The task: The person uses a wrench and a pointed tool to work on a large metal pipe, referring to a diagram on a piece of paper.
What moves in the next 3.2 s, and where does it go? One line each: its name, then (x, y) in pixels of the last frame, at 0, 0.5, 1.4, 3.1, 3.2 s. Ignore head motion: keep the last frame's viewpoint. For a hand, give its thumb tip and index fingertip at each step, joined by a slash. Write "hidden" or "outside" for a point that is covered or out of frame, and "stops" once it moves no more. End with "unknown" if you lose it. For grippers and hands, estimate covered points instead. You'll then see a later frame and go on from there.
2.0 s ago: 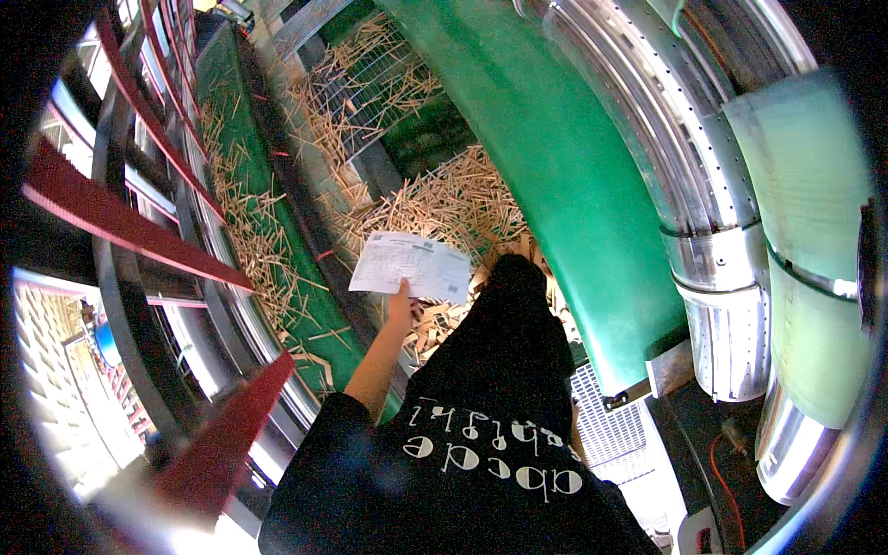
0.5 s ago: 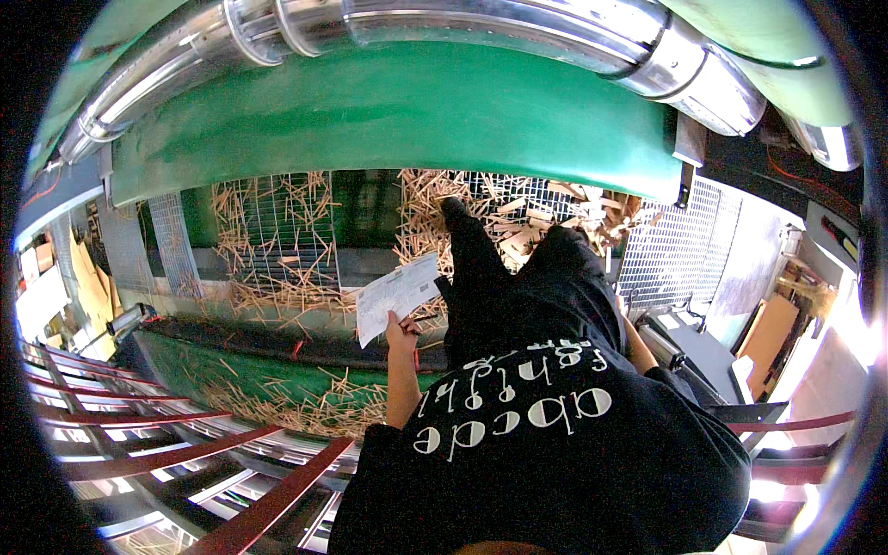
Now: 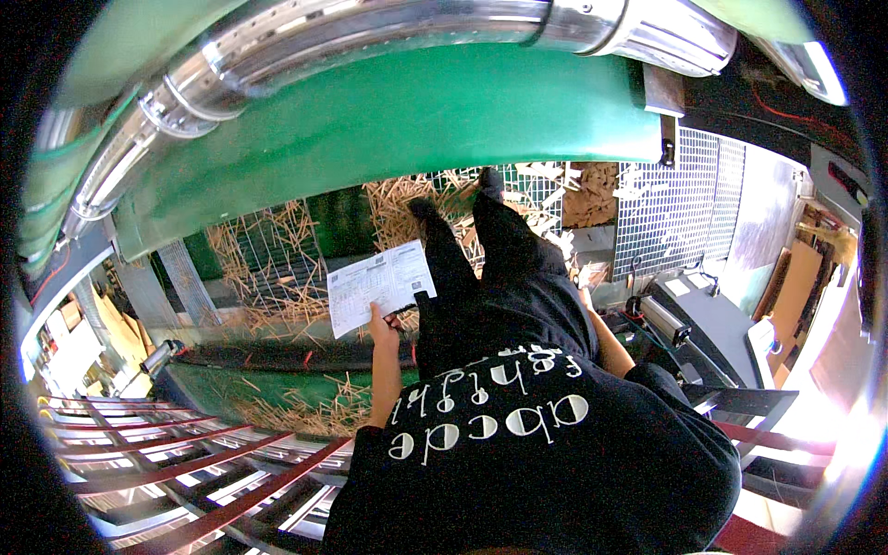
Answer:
white printed paper sheet: (380, 284) (399, 244) (446, 176) (471, 103) (471, 103)
black T-handle wrench: (401, 309) hidden hidden (463, 106) (463, 106)
left hand: (370, 300)/(380, 297) (382, 264)/(394, 268) (428, 210)/(437, 223) (485, 142)/(484, 131) (489, 142)/(487, 132)
right hand: (567, 287)/(568, 294) (582, 304)/(580, 313) (587, 256)/(587, 270) (519, 120)/(518, 122) (522, 122)/(520, 125)

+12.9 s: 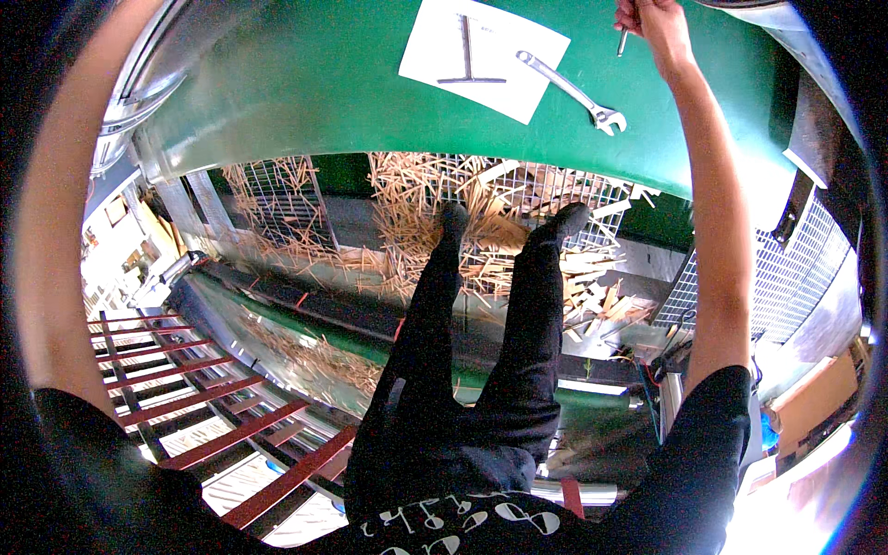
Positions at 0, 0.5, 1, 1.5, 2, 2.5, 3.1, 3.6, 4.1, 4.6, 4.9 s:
L-shaped hex key: (624, 36) (617, 13) outside (643, 1) outside (603, 14) (596, 10) (574, 3) outside (563, 5) (592, 12)
right hand: outside outside/(606, 23) outside/(571, 23) (635, 5)/(626, 14) outside outside outside outside outside outside outside

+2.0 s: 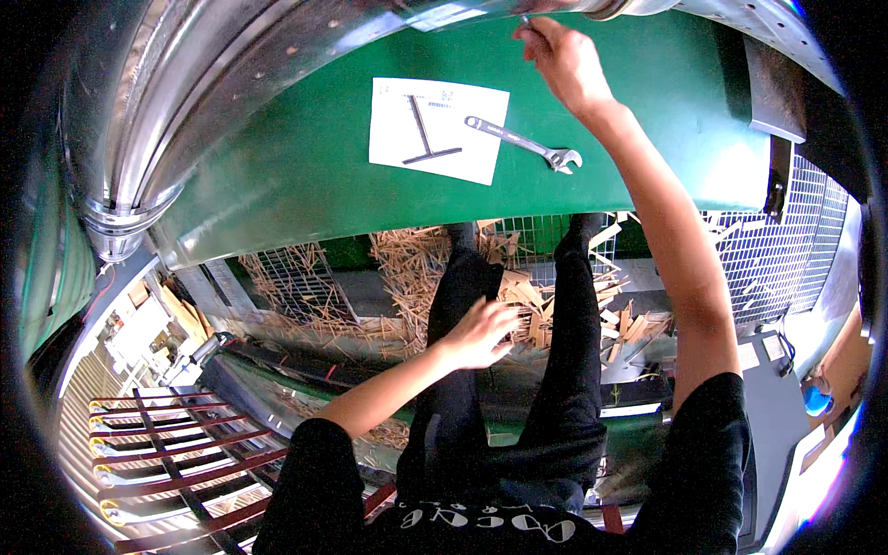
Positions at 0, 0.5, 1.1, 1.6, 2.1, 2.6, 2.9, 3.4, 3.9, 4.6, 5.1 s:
L-shaped hex key: (526, 25) (520, 65) (514, 63) (494, 63) (477, 63) (484, 68) (509, 68) (557, 71) (522, 69) (539, 78) (549, 66)
left hand: (510, 347)/(519, 322) (449, 387)/(456, 385) (450, 387)/(458, 389) stops
right hand: (528, 34)/(529, 40) (509, 41)/(509, 50) (509, 31)/(504, 44) (513, 21)/(500, 37) (509, 15)/(492, 28) (508, 15)/(493, 34) (535, 21)/(539, 33) (550, 46)/(549, 52) (538, 22)/(526, 30) (546, 13)/(537, 40) (585, 22)/(605, 45)

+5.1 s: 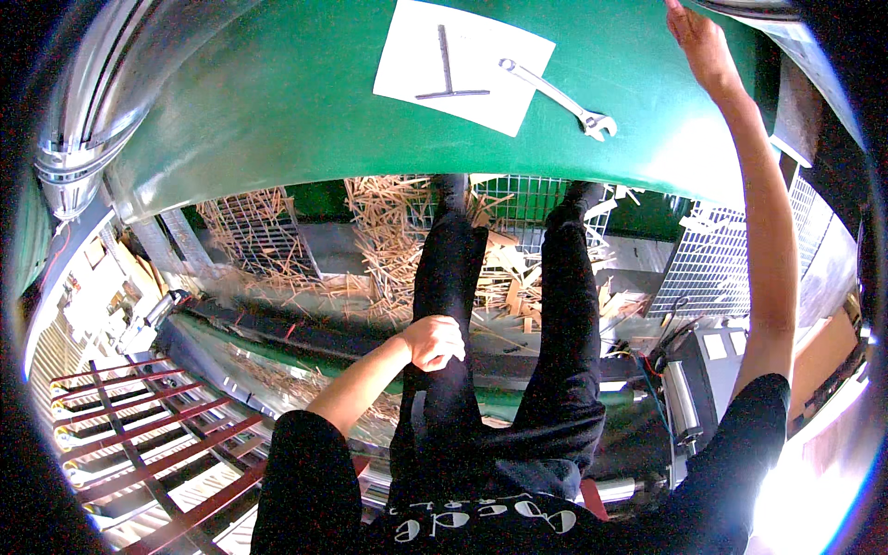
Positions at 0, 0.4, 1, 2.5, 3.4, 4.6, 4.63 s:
L-shaped hex key: (639, 29) (664, 23) (710, 16) (706, 13) outside outside outside
right hand: (672, 3)/(681, 30) outside (717, 22)/outside (707, 21)/outside outside outside outside

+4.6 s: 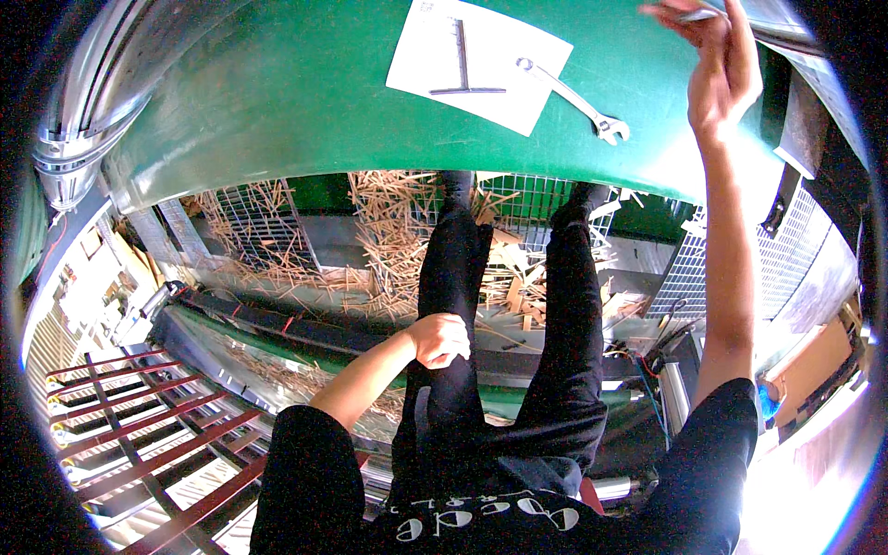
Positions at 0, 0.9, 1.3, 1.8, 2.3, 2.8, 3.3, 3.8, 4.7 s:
L-shaped hex key: (690, 14) (683, 9) (731, 49) (729, 27) (713, 24) (763, 56) hidden hidden hidden
left hand: (453, 354)/(465, 357) (456, 354)/(467, 357) (455, 353)/(467, 357) (456, 354)/(467, 356) (455, 355)/(467, 357) (469, 353)/(478, 353) (458, 321)/(456, 320) (381, 348)/(380, 342) (246, 313)/(247, 306)
right hand: (714, 10)/outside (715, 18)/outside (753, 68)/(726, 36) (735, 32)/(719, 7) (712, 50)/outside (734, 42)/(720, 24) (436, 342)/(451, 337) (308, 381)/(319, 376) (205, 281)/(216, 270)

